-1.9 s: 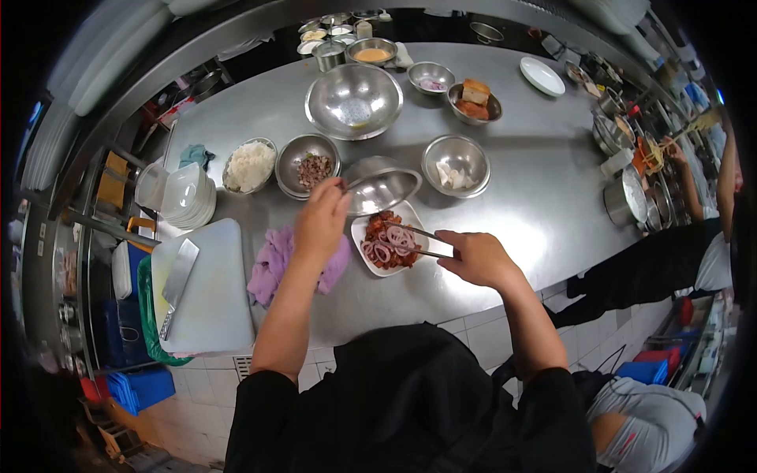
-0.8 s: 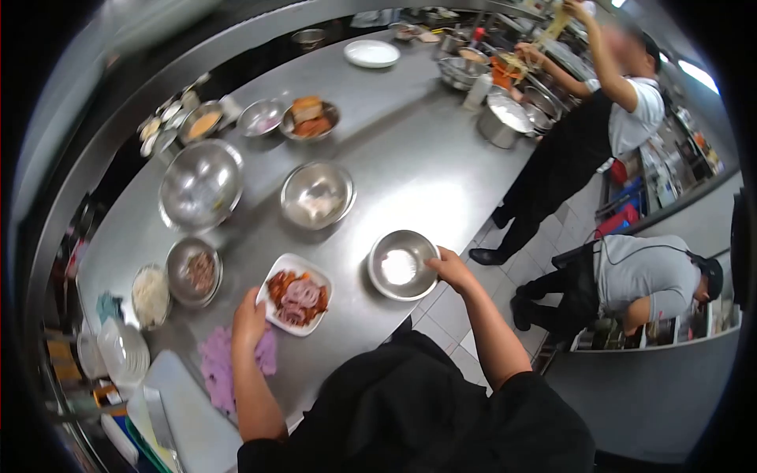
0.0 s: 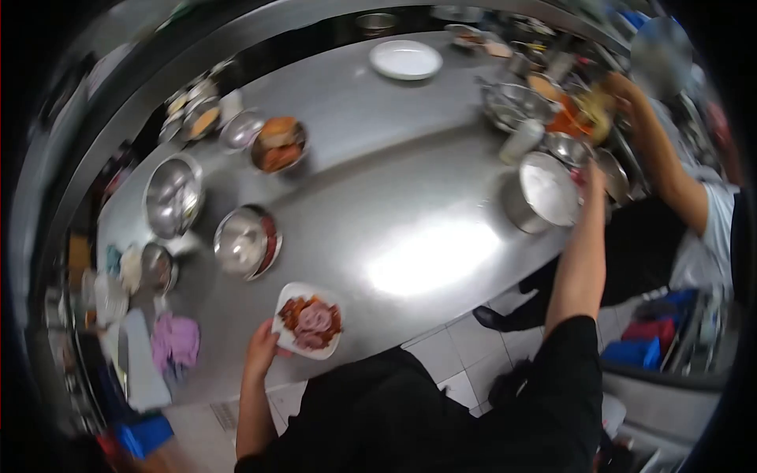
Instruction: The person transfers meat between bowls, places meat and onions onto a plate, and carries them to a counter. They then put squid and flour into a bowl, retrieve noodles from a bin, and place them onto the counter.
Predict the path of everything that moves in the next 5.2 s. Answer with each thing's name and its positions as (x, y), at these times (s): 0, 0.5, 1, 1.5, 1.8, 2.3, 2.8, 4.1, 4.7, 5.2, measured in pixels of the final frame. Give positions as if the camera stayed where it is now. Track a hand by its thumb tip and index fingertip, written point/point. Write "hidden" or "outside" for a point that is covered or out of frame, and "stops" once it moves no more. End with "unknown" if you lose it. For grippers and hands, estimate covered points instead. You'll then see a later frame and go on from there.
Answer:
white square plate of meat and onion rings: (309, 320) (327, 309) (362, 310) (497, 378) (566, 396) (616, 343) (632, 307) (679, 285) (706, 285) (709, 292)
empty steel bowl: (607, 177) (591, 200) stops
left hand: (276, 331)/(279, 318) (228, 277)/(238, 277) (193, 243)/(192, 235) (482, 343)/(485, 337) (552, 367)/(553, 367) (604, 330)/(605, 328) (621, 296)/(620, 296) (668, 275)/(667, 277) (700, 278)/(699, 281) (704, 286)/(702, 287)
right hand: (587, 150)/(583, 158) (365, 279)/(362, 278) (399, 318)/(398, 310) (506, 389)/(505, 379) (564, 407)/(561, 401) (623, 415)/(621, 411) (661, 343)/(660, 340) (671, 301)/(668, 301) (703, 299)/(700, 298) (696, 302)/(693, 301)

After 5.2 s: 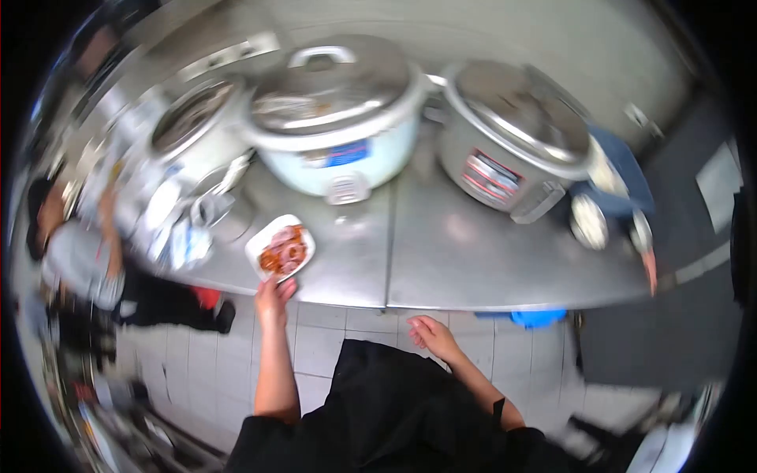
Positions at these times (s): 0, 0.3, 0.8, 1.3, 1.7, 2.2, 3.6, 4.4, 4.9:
white square plate of meat and onion rings: (280, 250) (299, 253) hidden hidden hidden hidden hidden hidden hidden
left hand: (272, 275)/(276, 272) (359, 286)/(374, 292) (502, 381)/(489, 384) (563, 368)/(550, 366) (626, 420)/(623, 415) (634, 421)/(632, 418) (670, 400)/(667, 398) unknown
right hand: (416, 321)/(409, 322) (469, 370)/(461, 371) (517, 467)/(505, 471) (560, 470)/(560, 469) (631, 454)/(630, 453) (662, 452)/(663, 450) unknown

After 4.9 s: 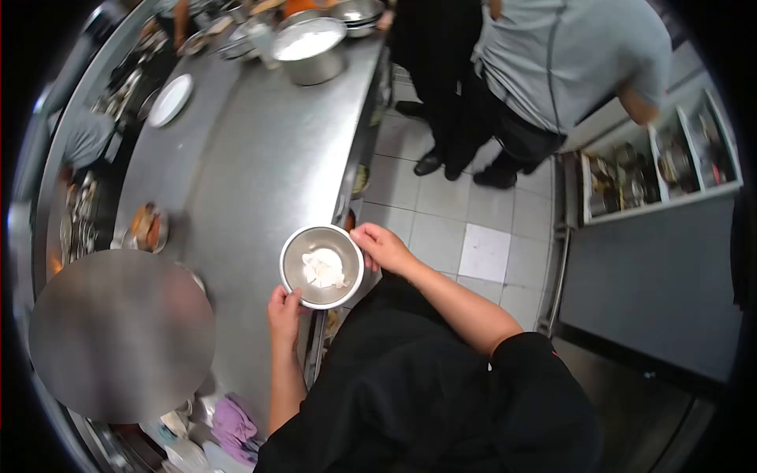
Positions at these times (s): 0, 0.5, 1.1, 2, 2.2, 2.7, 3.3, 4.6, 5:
small steel bowl with white squid pieces: (322, 266) (391, 202) (391, 203) (388, 155) (387, 162) (387, 167) (383, 177) (323, 90) (307, 97)
left hand: (298, 284)/(296, 292) (372, 208)/(369, 215) (381, 215)/(384, 220) (372, 166)/(370, 169) (371, 174)/(369, 177) (368, 177)/(367, 182) (380, 194)/(384, 198) (312, 109)/(317, 115) (296, 119)/(300, 127)
right hand: (354, 233)/(356, 240) (383, 136)/(381, 133) (355, 131)/(354, 125) (369, 130)/(366, 133) (358, 126)/(355, 123) (363, 127)/(362, 123) (347, 122)/(345, 126) (309, 74)/(299, 79) (300, 94)/(286, 99)

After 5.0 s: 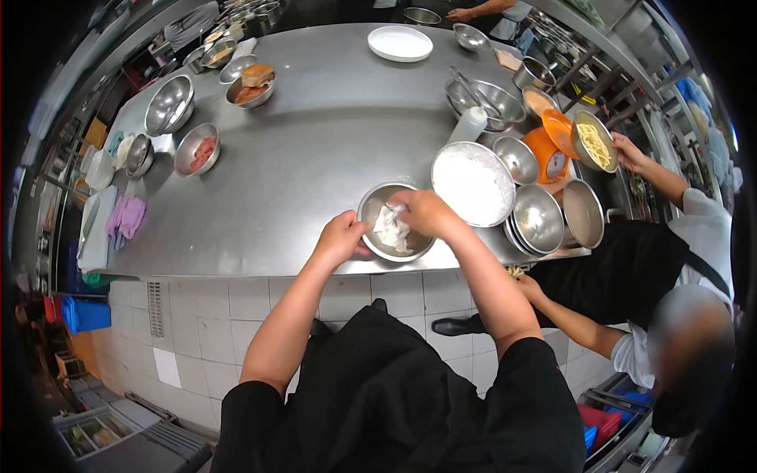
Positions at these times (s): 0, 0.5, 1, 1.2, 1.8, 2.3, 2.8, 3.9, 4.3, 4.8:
small steel bowl with white squid pieces: (396, 222) (316, 228) (282, 227) (267, 225) (217, 329) (228, 312) (248, 295) (221, 325) (184, 267) (198, 109)
handful of pale yellow food pieces: hidden hidden hidden hidden hidden hidden hidden (220, 324) (183, 267) (196, 109)
left hand: (366, 221)/(359, 228) (283, 230)/(282, 237) (249, 231)/(249, 237) (239, 233)/(238, 239) (204, 340)/(208, 341) (219, 320)/(220, 322) (236, 299)/(237, 302) (205, 326)/(208, 328) (159, 269)/(163, 271) (178, 117)/(183, 118)
right hand: (400, 212)/(393, 197) (319, 231)/(307, 215) (272, 232)/(260, 213) (261, 236)/(248, 215) (217, 337)/(205, 329) (254, 270)/(252, 262) (238, 277)/(242, 269) (216, 309)/(215, 302) (215, 294)/(216, 277) (285, 303)/(294, 291)

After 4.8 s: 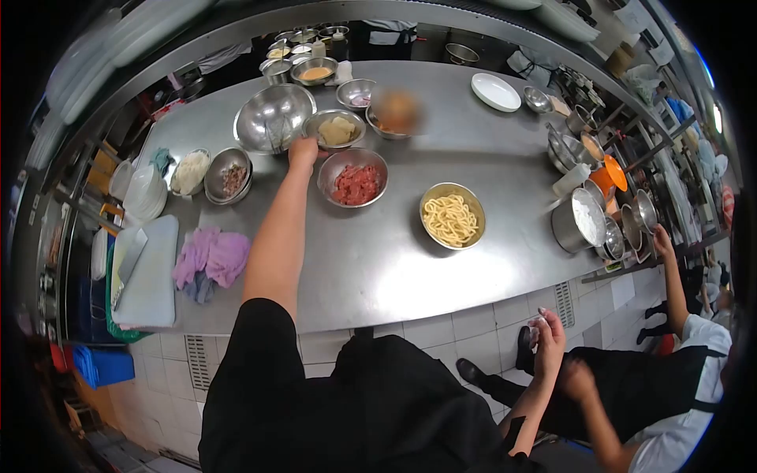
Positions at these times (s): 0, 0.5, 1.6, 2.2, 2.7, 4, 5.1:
steel bowl with raw red meat: (352, 177) (354, 180) (627, 167) (619, 170) (621, 170) (532, 224) (257, 433)
left hand: (315, 134)/(317, 137) (326, 164)/(324, 168) (621, 155)/(617, 156) (614, 158)/(607, 162) (617, 156)/(610, 158) (511, 221)/(505, 223) (248, 439)/(254, 440)
right hand: (541, 317)/(540, 307) (532, 299)/(531, 291) (586, 301)/(583, 295) (590, 293)/(587, 288) (610, 266)/(609, 260) (520, 228)/(513, 208) (270, 422)/(242, 414)

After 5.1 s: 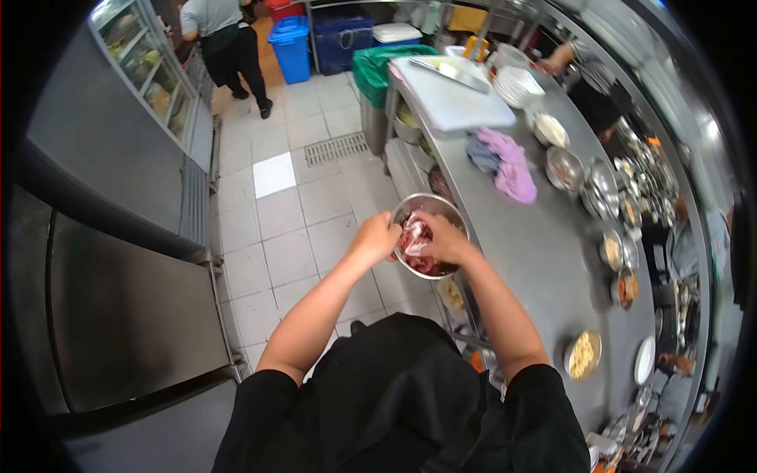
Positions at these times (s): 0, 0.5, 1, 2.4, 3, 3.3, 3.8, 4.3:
steel bowl with raw red meat: (428, 236) (327, 109) (290, 49) (274, 6) (269, 13) outside outside (334, 6)
left hand: (396, 223)/(391, 230) (307, 107)/(307, 112) (273, 50)/(275, 54) (265, 8)/(265, 9) (262, 15)/(262, 15) outside outside (334, 1)/(335, 4)
right hand: (418, 246)/(416, 214) (326, 117)/(318, 103) (291, 53)/(291, 48) outside outside outside outside (328, 3)/(333, 0)

